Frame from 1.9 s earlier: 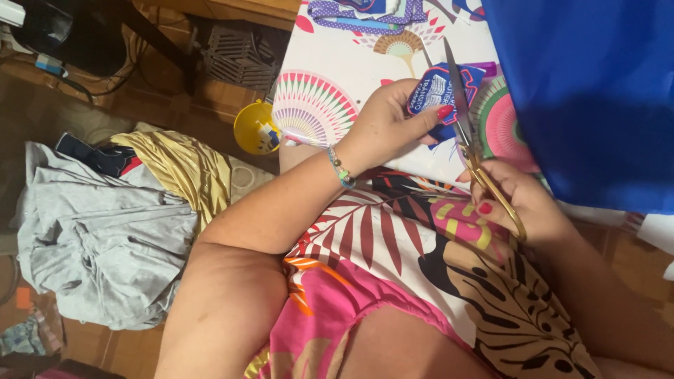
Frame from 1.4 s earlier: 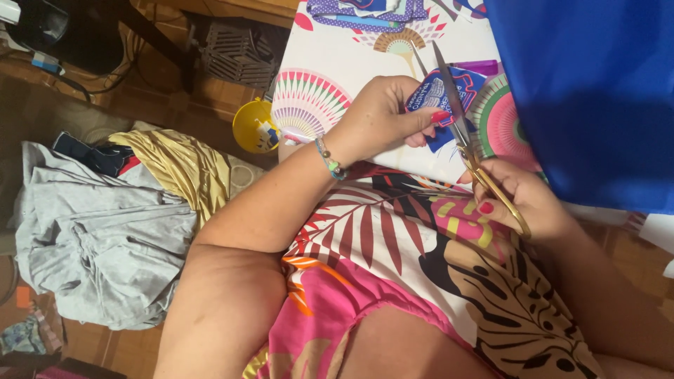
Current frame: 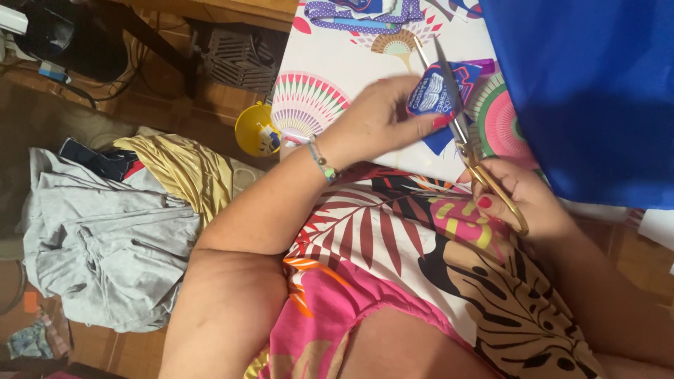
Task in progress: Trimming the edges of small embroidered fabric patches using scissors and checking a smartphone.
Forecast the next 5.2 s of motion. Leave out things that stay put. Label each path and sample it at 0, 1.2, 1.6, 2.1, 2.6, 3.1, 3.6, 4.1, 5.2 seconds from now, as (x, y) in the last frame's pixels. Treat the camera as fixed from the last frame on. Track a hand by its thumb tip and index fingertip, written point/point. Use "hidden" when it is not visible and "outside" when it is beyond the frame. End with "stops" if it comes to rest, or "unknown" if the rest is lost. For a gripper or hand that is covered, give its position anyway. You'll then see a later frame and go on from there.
gold-handled scissors: (468, 151) (468, 148) (470, 156) (472, 163) (478, 144) (468, 146) (470, 145) (499, 101) (464, 121)
blue embroidered patch: (436, 93) (438, 127) (447, 129) (458, 130) (433, 120) (429, 126) (430, 125) (439, 140) (395, 71)
left hand: (442, 120)/(446, 101) (449, 118)/(442, 122) (451, 115)/(451, 112) (457, 117)/(454, 125) (435, 106)/(451, 97) (439, 109)/(443, 127) (435, 110)/(441, 125) (456, 137)/(454, 144) (392, 83)/(398, 54)
right hand: (473, 199)/(462, 184) (477, 197)/(458, 176) (476, 192)/(453, 169) (480, 187)/(454, 168) (480, 186)/(466, 171) (469, 196)/(462, 172) (469, 198)/(467, 179) (478, 149)/(480, 120) (462, 180)/(450, 148)

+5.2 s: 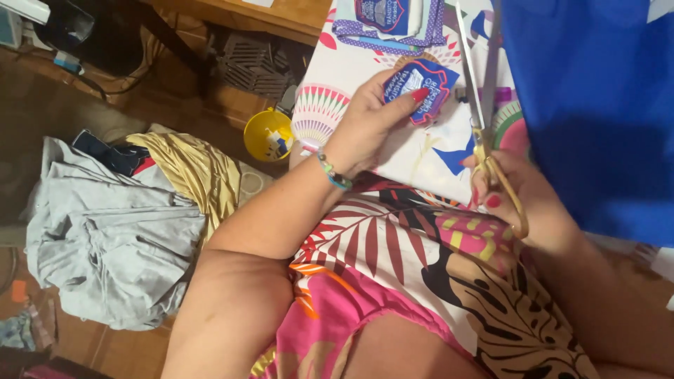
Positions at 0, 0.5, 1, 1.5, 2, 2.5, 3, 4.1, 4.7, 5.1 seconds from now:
gold-handled scissors: (482, 142) (471, 143) (472, 144) (472, 146) (473, 150) (474, 161) (476, 157) (465, 155) (458, 156) (463, 161)
blue embroidered patch: (420, 89) (433, 107) (435, 107) (434, 109) (434, 110) (428, 108) (430, 111) (436, 99) (436, 104) (437, 106)
left hand: (417, 101)/(424, 73) (432, 112)/(436, 100) (436, 112)/(441, 102) (436, 114)/(438, 106) (436, 115)/(436, 110) (433, 121)/(433, 100) (430, 136)/(427, 103) (438, 124)/(447, 119) (439, 129)/(444, 132) (441, 132)/(448, 133)
right hand: (478, 198)/(466, 167) (463, 193)/(460, 172) (472, 195)/(464, 177) (475, 199)/(463, 175) (468, 198)/(463, 180) (476, 210)/(469, 192) (475, 210)/(472, 190) (463, 206)/(456, 185) (463, 205)/(452, 186) (468, 211)/(459, 192)

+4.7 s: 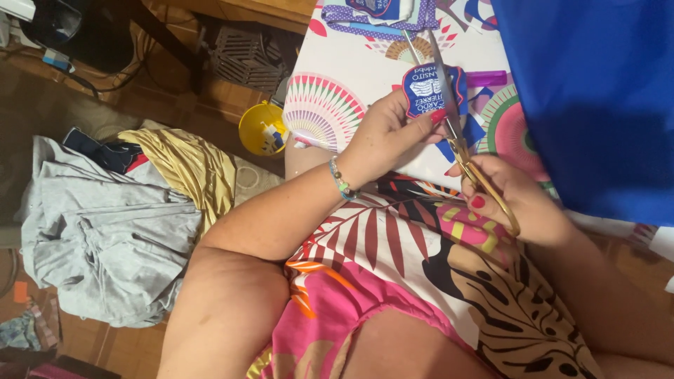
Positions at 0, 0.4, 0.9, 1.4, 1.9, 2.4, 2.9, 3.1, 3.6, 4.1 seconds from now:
gold-handled scissors: (456, 144) (461, 149) stops
blue embroidered patch: (432, 91) (433, 92) (433, 94) (434, 89) (429, 114) (433, 119) (426, 121) (427, 120) (427, 119) (433, 118)
left hand: (436, 117)/(441, 120) (438, 119)/(445, 120) (437, 123)/(431, 127) (436, 109)/(435, 76) (441, 119)/(437, 106) (441, 119)/(444, 116) (440, 127)/(439, 124) (441, 124)/(443, 122) (442, 124)/(434, 126) (440, 119)/(437, 110)
right hand: (461, 194)/(450, 175) (466, 200)/(457, 181) (486, 178)/(462, 178) (471, 201)/(459, 183) (468, 203)/(459, 182) (467, 205)/(452, 177) (472, 207)/(469, 170) (465, 206)/(459, 176) (474, 217)/(464, 177) (459, 207)/(452, 176)

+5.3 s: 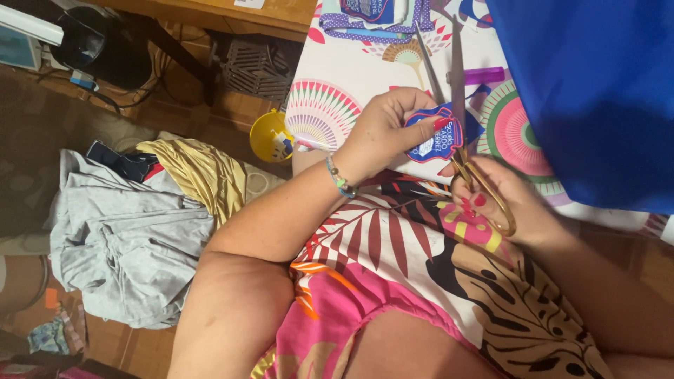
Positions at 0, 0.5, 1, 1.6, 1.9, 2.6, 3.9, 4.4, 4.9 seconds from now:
gold-handled scissors: (460, 154) (464, 163) (483, 139) (466, 146) (464, 145) (464, 150) (460, 102) (453, 94) (453, 94)
blue embroidered patch: (436, 134) (458, 135) (425, 120) (422, 131) (420, 130) (417, 131) (388, 99) (381, 110) (381, 110)
left hand: (440, 123)/(435, 126) (454, 120)/(452, 123) (424, 112)/(432, 107) (432, 128)/(436, 120) (430, 124)/(435, 120) (427, 128)/(437, 127) (397, 88)/(387, 79) outside outside
right hand: (463, 195)/(446, 175) (474, 186)/(453, 177) (488, 187)/(471, 177) (480, 199)/(465, 167) (476, 198)/(464, 168) (472, 199)/(464, 171) (482, 159)/(476, 107) outside outside

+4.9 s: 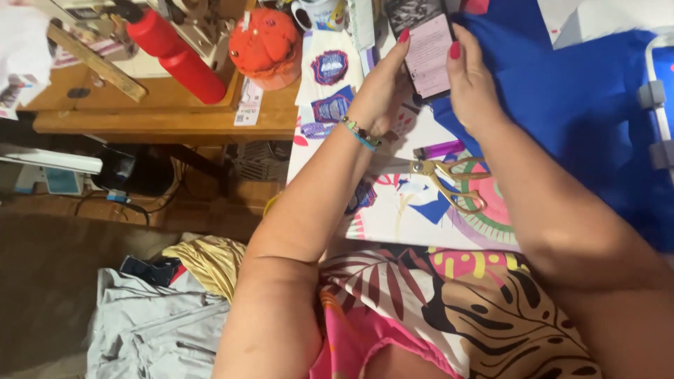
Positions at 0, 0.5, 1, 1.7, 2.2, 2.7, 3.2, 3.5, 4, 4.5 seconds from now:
black smartphone: (424, 44) (442, 54) (445, 50) (431, 53) (433, 60) (426, 74) stops
left hand: (409, 36)/(436, 36) (414, 60)/(450, 57) (405, 63)/(423, 55) (380, 58)/(411, 48) (393, 70)/(409, 51) (393, 62)/(409, 56) (396, 63)/(410, 59) stops
right hand: (455, 48)/(455, 27) (456, 84)/(467, 48) (431, 117)/(451, 64) (413, 134)/(428, 75) (427, 115)/(429, 83) (419, 128)/(426, 96) (418, 125)/(428, 96) stops

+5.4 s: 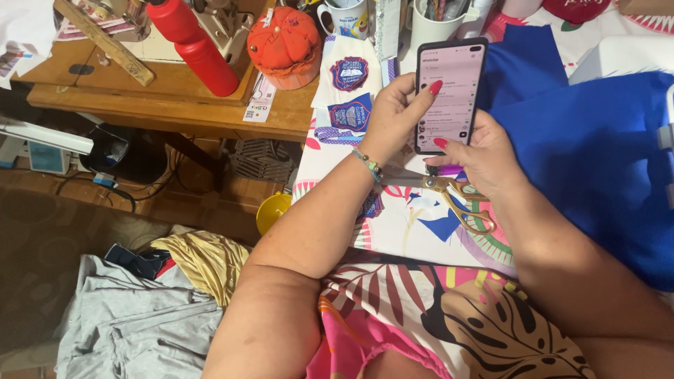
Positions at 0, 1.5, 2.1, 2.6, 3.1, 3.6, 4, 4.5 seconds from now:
left hand: (435, 88)/(439, 85) (417, 77)/(438, 90) (417, 76)/(440, 85) (417, 75)/(439, 87) (417, 74)/(442, 83) (415, 75)/(439, 82) (407, 71)/(431, 81) (416, 74)/(441, 86)
right hand: (433, 141)/(445, 119) (469, 113)/(446, 107) (467, 115)/(447, 108) (469, 113)/(447, 108) (468, 115)/(447, 107) (449, 127)/(440, 115) (429, 156)/(433, 112) (450, 128)/(440, 115)

